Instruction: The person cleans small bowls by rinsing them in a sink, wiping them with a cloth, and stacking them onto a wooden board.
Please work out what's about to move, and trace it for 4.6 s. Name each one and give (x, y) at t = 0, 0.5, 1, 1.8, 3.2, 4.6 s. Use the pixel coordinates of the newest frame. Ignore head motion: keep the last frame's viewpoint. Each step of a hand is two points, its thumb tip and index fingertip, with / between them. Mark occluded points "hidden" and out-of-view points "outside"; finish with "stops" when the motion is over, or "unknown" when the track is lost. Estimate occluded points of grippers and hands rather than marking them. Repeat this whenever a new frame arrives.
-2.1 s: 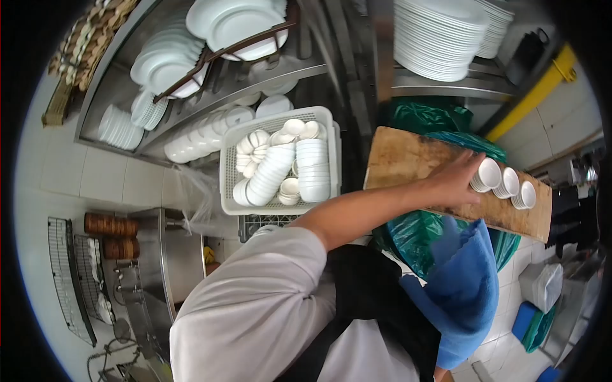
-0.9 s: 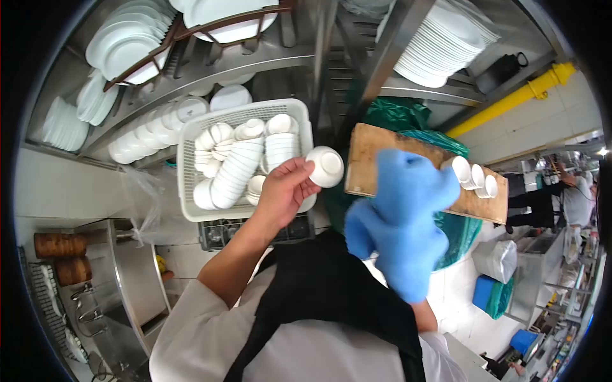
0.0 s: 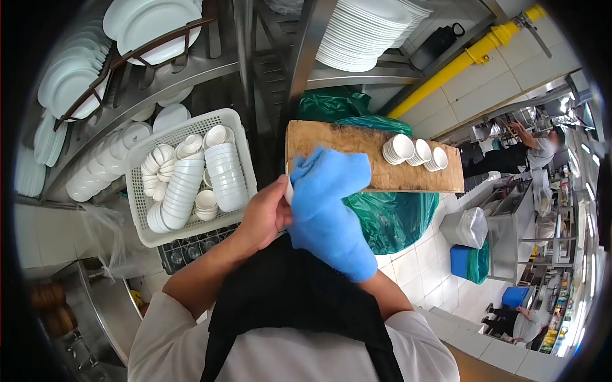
blue cloth: (327, 208) (373, 198) (378, 203) (375, 243) (319, 195) (358, 235)
small white bowl: (289, 191) (327, 172) (357, 157) stops
small white bowl: hidden hidden (187, 148) (193, 141) (239, 167) (329, 193)
left hand: (275, 173)/(301, 175) (306, 218)/(308, 207) (217, 161)/(211, 153) (190, 127)/(188, 132) (220, 170)/(229, 166) (288, 195)/(306, 211)
right hand: (304, 213)/(304, 199) (368, 193)/(378, 170) (358, 184)/(389, 148) (328, 253)/(386, 164) (297, 196)/(283, 166) (326, 218)/(337, 195)

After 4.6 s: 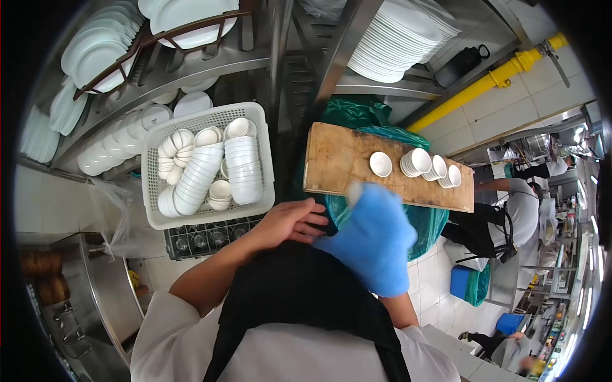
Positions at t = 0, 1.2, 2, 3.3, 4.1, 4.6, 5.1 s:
blue cloth: (375, 239) (397, 241) (316, 187) (389, 194) (439, 266) (416, 254) (347, 223)
small white bowl: (355, 194) (384, 162) (384, 162) hidden hidden hidden hidden
small white bowl: hidden (244, 127) hidden (379, 160) (386, 165) stops
left hand: (308, 194)/(323, 211) (243, 128)/(240, 128) (289, 184)/(293, 183) (333, 188)/(334, 182) (383, 176)/(386, 155) (311, 128)/(306, 124) (245, 128)/(239, 124)
right hand: (345, 219)/(360, 197) (375, 243)/(391, 227) (303, 202)/(304, 198) (382, 181)/(387, 174) (429, 249)/(462, 230) (392, 253)/(418, 194) (331, 241)/(341, 185)

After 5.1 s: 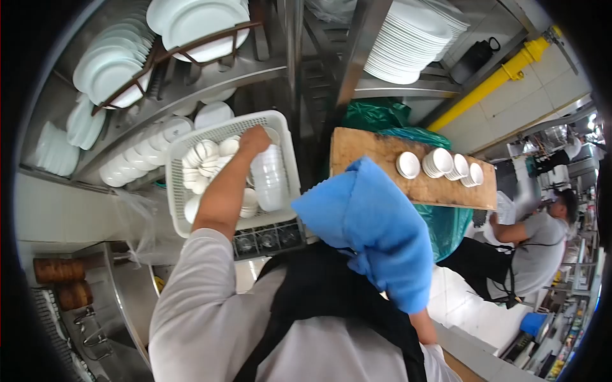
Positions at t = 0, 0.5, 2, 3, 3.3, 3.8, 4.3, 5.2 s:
blue cloth: (373, 227) (393, 240) (358, 211) (188, 370) (162, 379) (136, 337) (112, 360) (128, 381)
small white bowl: (261, 135) (256, 134) (302, 188) (168, 371) outside (120, 372) outside outside
left hand: (268, 136)/(261, 133) (259, 128)/(255, 132) (277, 181)/(294, 174) (174, 361)/(174, 357) (163, 378)/(162, 374) (127, 374)/(127, 371) outside outside
right hand: (358, 246)/(367, 190) (366, 235)/(392, 185) (332, 220)/(351, 167) (181, 376)/(173, 357) outside/(154, 369) (130, 336)/(134, 341) (106, 360)/(116, 361) (124, 377)/(130, 381)

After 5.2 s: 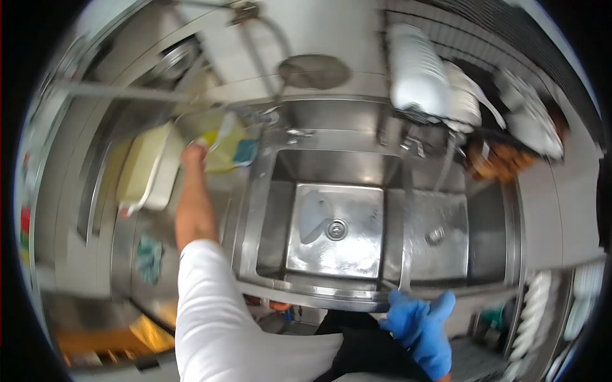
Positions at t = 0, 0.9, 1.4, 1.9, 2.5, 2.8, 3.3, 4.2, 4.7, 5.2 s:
blue cloth: (421, 329) outside outside outside outside hidden hidden hidden hidden hidden
left hand: (198, 142)/(198, 142) (418, 315)/(416, 314) outside outside outside outside outside unknown
right hand: (421, 300)/(402, 300) outside outside outside unknown

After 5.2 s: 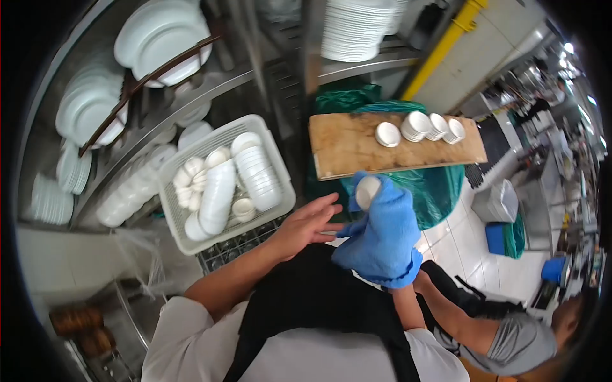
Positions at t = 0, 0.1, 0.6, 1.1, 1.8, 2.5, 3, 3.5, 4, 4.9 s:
blue cloth: (382, 234) (409, 219) (406, 170) (418, 226) (388, 251) (355, 259) (267, 260) (206, 319) (207, 380) outside
small white bowl: (367, 192) (397, 171) (417, 121) (390, 133) stops
small white bowl: hidden hidden hidden hidden (251, 143) (239, 145) (195, 157) (142, 297) (185, 363) outside
left hand: (328, 202)/(339, 199) (332, 202)/(339, 195) (333, 202)/(332, 191) (237, 150)/(237, 147) (259, 142)/(248, 146) (237, 143)/(236, 142) (194, 161)/(199, 155) (138, 296)/(142, 286) (188, 367)/(188, 365) outside
right hand: (387, 218)/(395, 197) (404, 198)/(413, 178) (398, 144)/(408, 127) (406, 197)/(422, 165) (370, 228)/(391, 198) (333, 227)/(364, 198) (244, 253)/(264, 208) (188, 315)/(187, 289) (184, 377)/(181, 365) outside

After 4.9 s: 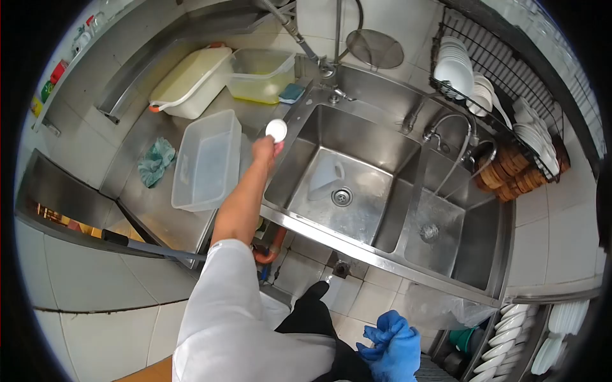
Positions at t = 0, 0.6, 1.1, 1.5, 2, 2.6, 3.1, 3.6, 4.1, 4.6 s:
blue cloth: (392, 349) (406, 314) (415, 278) (403, 270) (403, 291) outside outside outside outside outside
small white bowl: (276, 130) (319, 114) (261, 70) (257, 78) hidden hidden hidden hidden hidden hidden
left hand: (273, 136)/(276, 135) (312, 116)/(312, 115) (254, 79)/(249, 78) (254, 69)/(251, 67) (262, 71)/(258, 68) (375, 337)/(374, 335) outside outside outside outside
right hand: (392, 325)/(390, 328) (379, 303)/(392, 299) (388, 266)/(398, 244) (387, 244)/(395, 236) (389, 265)/(398, 253) outside outside outside unknown

